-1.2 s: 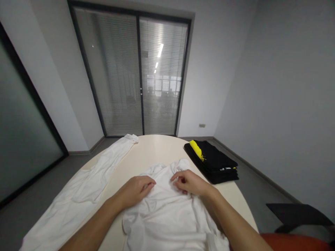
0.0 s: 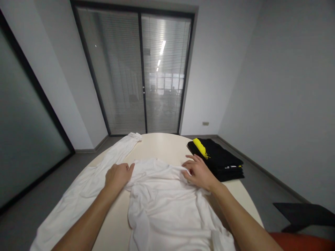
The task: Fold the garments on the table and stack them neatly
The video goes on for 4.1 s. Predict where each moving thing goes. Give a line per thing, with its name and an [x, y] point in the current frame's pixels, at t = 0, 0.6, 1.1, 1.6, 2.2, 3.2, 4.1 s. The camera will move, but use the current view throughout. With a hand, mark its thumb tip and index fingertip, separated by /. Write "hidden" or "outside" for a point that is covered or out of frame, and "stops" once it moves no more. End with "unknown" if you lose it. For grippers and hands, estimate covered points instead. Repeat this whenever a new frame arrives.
white short-sleeved T-shirt: [170, 208] [170, 210] [169, 207] [167, 201] stops
left hand: [133, 164]/[128, 171] [137, 169]/[133, 174] [134, 165]/[132, 165] [137, 162]/[123, 150] [133, 170]/[134, 169] [140, 168]/[139, 162] [143, 171]/[146, 168]
right hand: [184, 171]/[190, 175] [185, 174]/[186, 175] [191, 166]/[191, 166] [183, 169]/[183, 155] [188, 166]/[187, 161] [181, 174]/[181, 165] [182, 179]/[183, 167]

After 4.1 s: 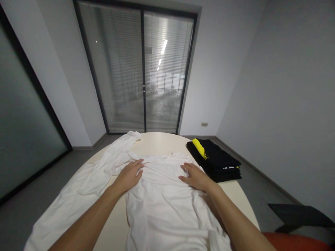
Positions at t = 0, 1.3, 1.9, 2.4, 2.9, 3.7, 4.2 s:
white short-sleeved T-shirt: [166, 200] [166, 205] [166, 204] [163, 202] [163, 200] [162, 193] [159, 183]
left hand: [141, 170]/[144, 167] [146, 175]/[144, 167] [151, 187]/[155, 173] [138, 168]/[137, 163] [117, 159]/[117, 154] [145, 171]/[140, 162] [147, 162]/[142, 153]
right hand: [181, 178]/[182, 166] [182, 169]/[184, 167] [183, 157]/[183, 158] [168, 166]/[175, 158] [170, 164]/[173, 161] unknown

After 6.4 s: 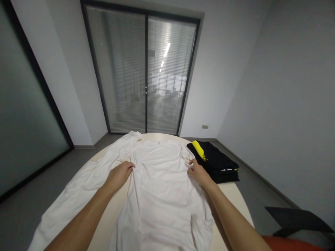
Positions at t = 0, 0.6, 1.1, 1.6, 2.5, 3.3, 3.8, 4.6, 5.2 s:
white short-sleeved T-shirt: [161, 188] [160, 187] [158, 186] [157, 176] [160, 171] [160, 163] stops
left hand: [130, 168]/[134, 167] [129, 163]/[129, 160] [130, 169]/[127, 161] [125, 164]/[125, 161] [137, 166]/[136, 166] [118, 153]/[119, 152] [127, 161]/[126, 157] [128, 164]/[129, 165] [132, 169]/[133, 168]
right hand: [191, 169]/[190, 165] [194, 167]/[192, 164] [192, 195]/[183, 188] [189, 163]/[190, 163] [192, 160]/[191, 161] [204, 153]/[201, 154] [193, 161]/[191, 157] [189, 164]/[189, 165] [189, 164]/[188, 162]

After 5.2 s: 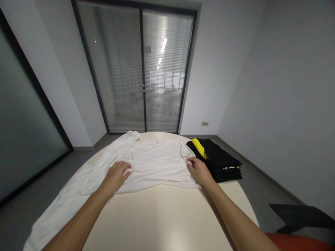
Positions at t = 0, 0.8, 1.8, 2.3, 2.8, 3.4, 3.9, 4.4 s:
white short-sleeved T-shirt: [159, 166] [158, 166] [158, 166] [156, 165] [158, 179] [158, 187] stops
left hand: [129, 171]/[131, 170] [128, 168]/[128, 167] [120, 164]/[120, 164] [115, 155]/[114, 154] [128, 177]/[127, 179] [125, 223]/[125, 211] [122, 186]/[124, 190] [133, 175]/[131, 180]
right hand: [189, 164]/[187, 162] [190, 161]/[189, 162] [192, 164]/[192, 161] [196, 155]/[196, 154] [198, 184]/[192, 179] [206, 204]/[193, 196] [205, 197]/[198, 193] [188, 187]/[189, 186]

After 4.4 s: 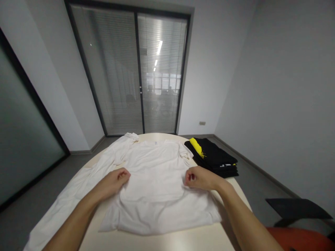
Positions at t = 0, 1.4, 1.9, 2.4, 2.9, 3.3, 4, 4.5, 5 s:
white short-sleeved T-shirt: [158, 185] hidden [160, 191] [160, 193] [160, 190] [160, 186] [159, 185] [160, 184] hidden

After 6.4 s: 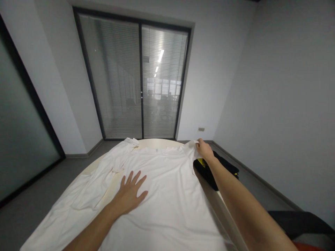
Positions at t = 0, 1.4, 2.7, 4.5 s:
left hand: [146, 191]/[146, 177] [191, 176]/[187, 163] [145, 180]/[142, 170] [127, 173]/[124, 167]
right hand: [197, 144]/[198, 143] [197, 152]/[195, 148] [176, 164]/[171, 159] outside

